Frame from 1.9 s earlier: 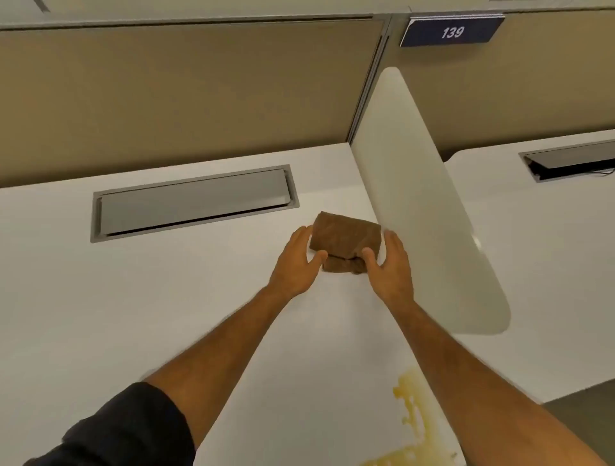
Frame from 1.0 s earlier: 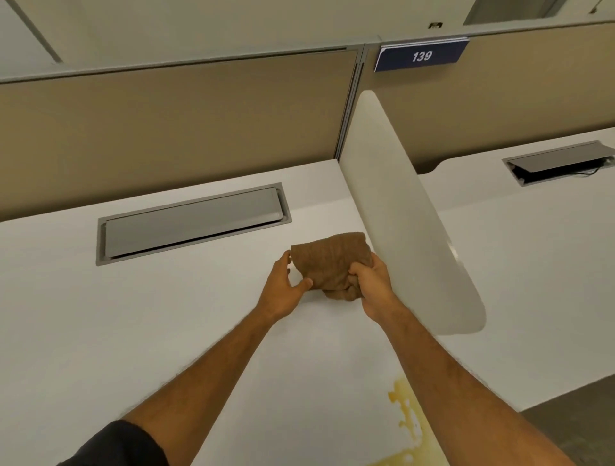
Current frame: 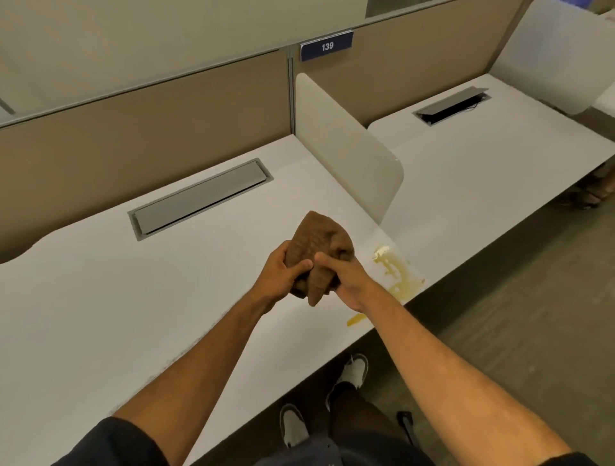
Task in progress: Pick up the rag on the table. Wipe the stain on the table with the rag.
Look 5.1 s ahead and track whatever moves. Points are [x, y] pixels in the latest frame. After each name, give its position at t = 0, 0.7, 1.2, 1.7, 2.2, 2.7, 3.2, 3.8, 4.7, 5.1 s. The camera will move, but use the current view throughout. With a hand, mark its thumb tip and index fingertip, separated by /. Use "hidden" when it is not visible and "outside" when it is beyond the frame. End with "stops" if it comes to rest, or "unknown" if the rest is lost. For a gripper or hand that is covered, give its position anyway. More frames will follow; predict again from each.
brown rag: [319, 252] [383, 338] [390, 351] [360, 327] [363, 323] [358, 321] [365, 306] [362, 328] [367, 283] [380, 234]
left hand: [314, 260]/[309, 251] [356, 333]/[349, 320] [342, 340]/[333, 306] [338, 343]/[330, 310] [337, 342]/[329, 309] [340, 340]/[331, 310] [338, 343]/[330, 310] [338, 343]/[331, 312] [341, 323]/[331, 290] [343, 286]/[339, 260]
right hand: [315, 255]/[313, 252] [385, 327]/[391, 308] [387, 338]/[392, 321] [361, 321]/[360, 307] [362, 315]/[364, 308] [347, 341]/[351, 307] [367, 325]/[368, 291] [347, 343]/[352, 314] [381, 288]/[370, 264] [390, 234]/[375, 224]

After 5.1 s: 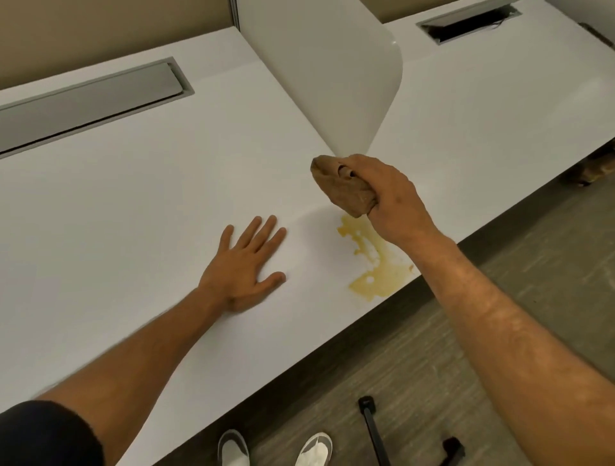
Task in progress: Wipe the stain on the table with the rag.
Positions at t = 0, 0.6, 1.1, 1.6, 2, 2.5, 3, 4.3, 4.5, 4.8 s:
brown rag: [344, 185] [321, 185] [357, 214] [353, 218] [326, 242] [368, 224] [339, 246] [336, 310] [342, 357] [354, 296]
left hand: [283, 270]/[281, 227] [282, 271]/[280, 227] [281, 271]/[280, 228] [281, 270]/[281, 227] [283, 271]/[282, 227] [282, 271]/[282, 227] [283, 271]/[283, 228] [282, 276]/[284, 236] [290, 319]/[298, 279] [291, 324]/[297, 281]
right hand: [362, 186]/[338, 167] [331, 190]/[312, 183] [365, 218]/[347, 207] [340, 236]/[333, 200] [316, 258]/[304, 230] [367, 236]/[355, 206] [321, 262]/[322, 227] [331, 347]/[327, 304] [364, 375]/[354, 333] [338, 313]/[346, 275]

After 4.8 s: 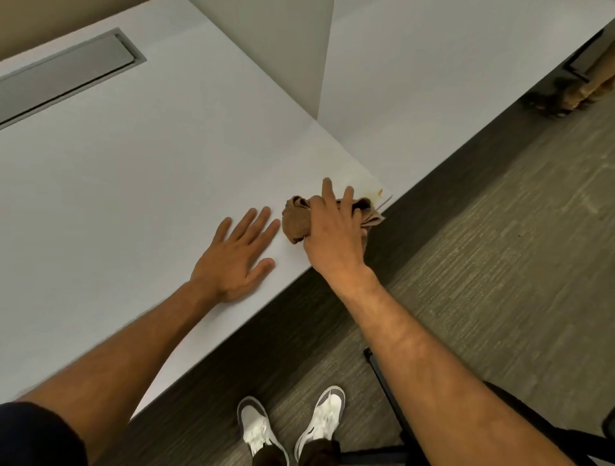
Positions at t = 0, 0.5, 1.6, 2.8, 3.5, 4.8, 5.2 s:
brown rag: [325, 219] [322, 243] [372, 200] [394, 199] [408, 195] [324, 292] [354, 244]
left hand: [272, 258]/[272, 218] [265, 251]/[266, 213] [265, 252]/[267, 215] [334, 224]/[340, 192] stops
right hand: [312, 237]/[314, 201] [315, 256]/[325, 220] [355, 218]/[366, 179] [398, 209]/[384, 181] [406, 208]/[410, 176] [313, 294]/[329, 267] [335, 251]/[363, 230]

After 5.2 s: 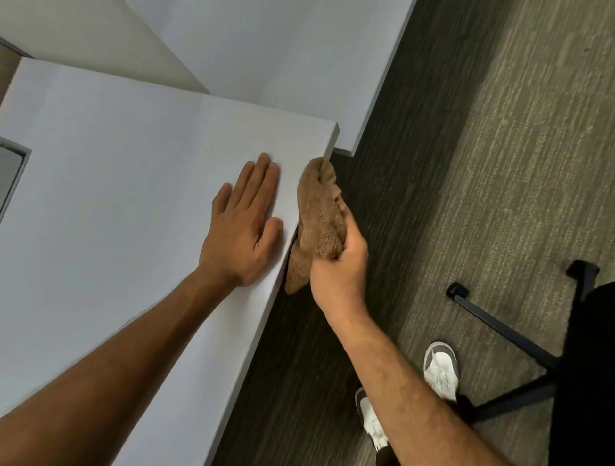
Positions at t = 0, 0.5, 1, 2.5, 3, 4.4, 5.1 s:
brown rag: [317, 219] [307, 292] [324, 226] [319, 52] [280, 78] [251, 90] [300, 92]
left hand: [275, 211]/[271, 164] [278, 213]/[270, 164] [277, 213]/[269, 165] [231, 107]/[189, 111] [243, 108]/[195, 111] stops
right hand: [298, 241]/[318, 195] [303, 290]/[306, 252] [308, 237]/[324, 196] [311, 44]/[289, 28] [274, 68]/[261, 55] [258, 89]/[231, 77] [299, 98]/[276, 69]

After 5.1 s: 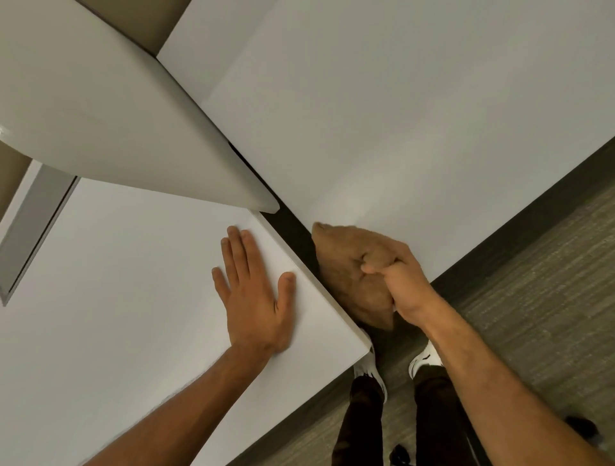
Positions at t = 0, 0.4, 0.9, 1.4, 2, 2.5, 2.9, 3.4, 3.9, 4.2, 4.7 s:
brown rag: [353, 270] [299, 244] [378, 327] [381, 307] [356, 297] [403, 371] [344, 305] [312, 289] [366, 331] [365, 378] outside
left hand: [288, 266]/[243, 230] [285, 266]/[241, 231] [289, 268]/[242, 232] [289, 269]/[243, 233] [285, 267]/[240, 232] [285, 270]/[240, 233] [282, 274]/[236, 234] [287, 273]/[242, 232] [284, 271]/[242, 234] [283, 269]/[242, 234] [220, 372]/[210, 315]
right hand: [352, 261]/[336, 240] [316, 248]/[295, 232] [366, 305]/[374, 318] [383, 294]/[362, 278] [364, 293]/[342, 286] [415, 362]/[385, 345] [348, 297]/[327, 267] [330, 293]/[304, 278] [362, 343]/[363, 322] [329, 391]/[353, 368] outside

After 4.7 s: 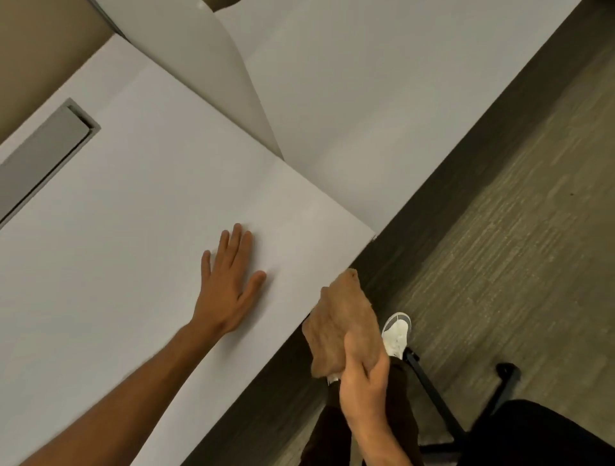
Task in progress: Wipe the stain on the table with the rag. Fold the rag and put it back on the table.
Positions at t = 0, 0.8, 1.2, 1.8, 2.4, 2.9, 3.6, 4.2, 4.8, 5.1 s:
brown rag: [341, 322] [224, 227] [254, 311] [351, 247] [316, 341] [88, 427] outside outside outside outside
left hand: [260, 270]/[244, 231] [194, 301]/[168, 269] [210, 306]/[185, 270] [217, 306]/[187, 270] [264, 398]/[238, 333] outside/[1, 446] outside outside outside outside
right hand: [341, 331]/[354, 310] [210, 262]/[207, 227] [265, 341]/[236, 315] [353, 282]/[343, 243] [329, 303]/[318, 294] [95, 406]/[90, 385] outside unknown

